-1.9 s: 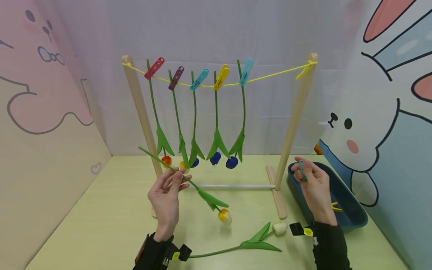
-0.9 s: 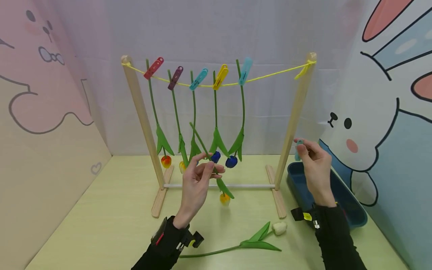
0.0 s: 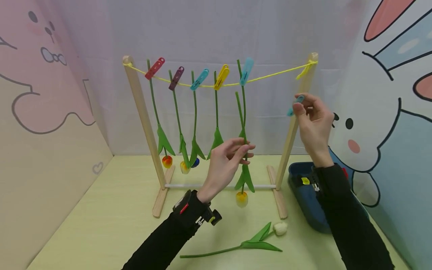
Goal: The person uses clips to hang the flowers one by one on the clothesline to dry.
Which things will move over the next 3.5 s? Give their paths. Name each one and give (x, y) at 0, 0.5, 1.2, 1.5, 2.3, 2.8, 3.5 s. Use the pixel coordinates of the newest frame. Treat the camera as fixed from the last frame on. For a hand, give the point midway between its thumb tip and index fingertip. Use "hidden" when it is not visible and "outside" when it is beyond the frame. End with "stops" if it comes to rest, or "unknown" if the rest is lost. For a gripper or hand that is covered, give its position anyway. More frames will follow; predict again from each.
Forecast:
yellow tulip: (244, 150) (258, 137) (262, 124) (262, 121) stops
light blue clothespin: (295, 106) (287, 80) (279, 64) (279, 64) (271, 69) (269, 72) (268, 74)
left hand: (247, 148) (261, 133) (266, 114) (266, 111) (264, 111) stops
right hand: (293, 100) (286, 75) (280, 57) (281, 55) (271, 59) (268, 62) (266, 63)

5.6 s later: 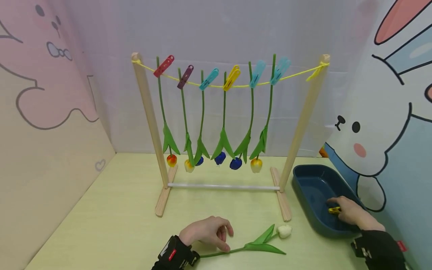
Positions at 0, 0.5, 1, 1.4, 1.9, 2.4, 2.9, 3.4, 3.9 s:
yellow clothespin: (335, 210) (330, 201) (323, 191) (318, 181) (295, 174) (300, 174) (303, 175) (304, 173) (310, 168)
left hand: (229, 244) (229, 244) (229, 244) (230, 246) (230, 247) (229, 251) stops

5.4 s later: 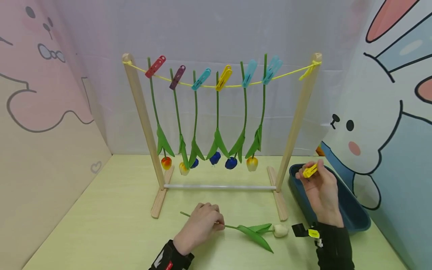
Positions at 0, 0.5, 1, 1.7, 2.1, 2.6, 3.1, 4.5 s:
white tulip: (236, 227) (235, 218) (231, 211) (219, 191) (213, 189) (217, 186) (236, 180) (281, 118)
yellow clothespin: (311, 171) (314, 172) (305, 166) (305, 165) (307, 160) (308, 156) (315, 143) (313, 61)
left hand: (223, 229) (222, 219) (221, 206) (208, 188) (205, 188) (214, 184) (236, 178) (282, 114)
right hand: (313, 163) (316, 162) (312, 159) (311, 159) (314, 158) (317, 155) (323, 141) (322, 50)

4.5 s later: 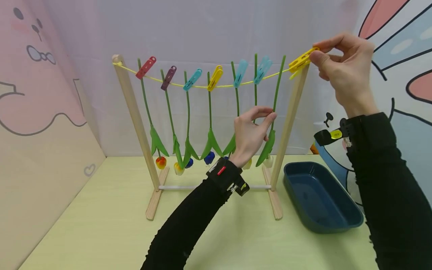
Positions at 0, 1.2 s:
yellow clothespin: (303, 60) (287, 69)
right hand: (312, 49) (292, 56)

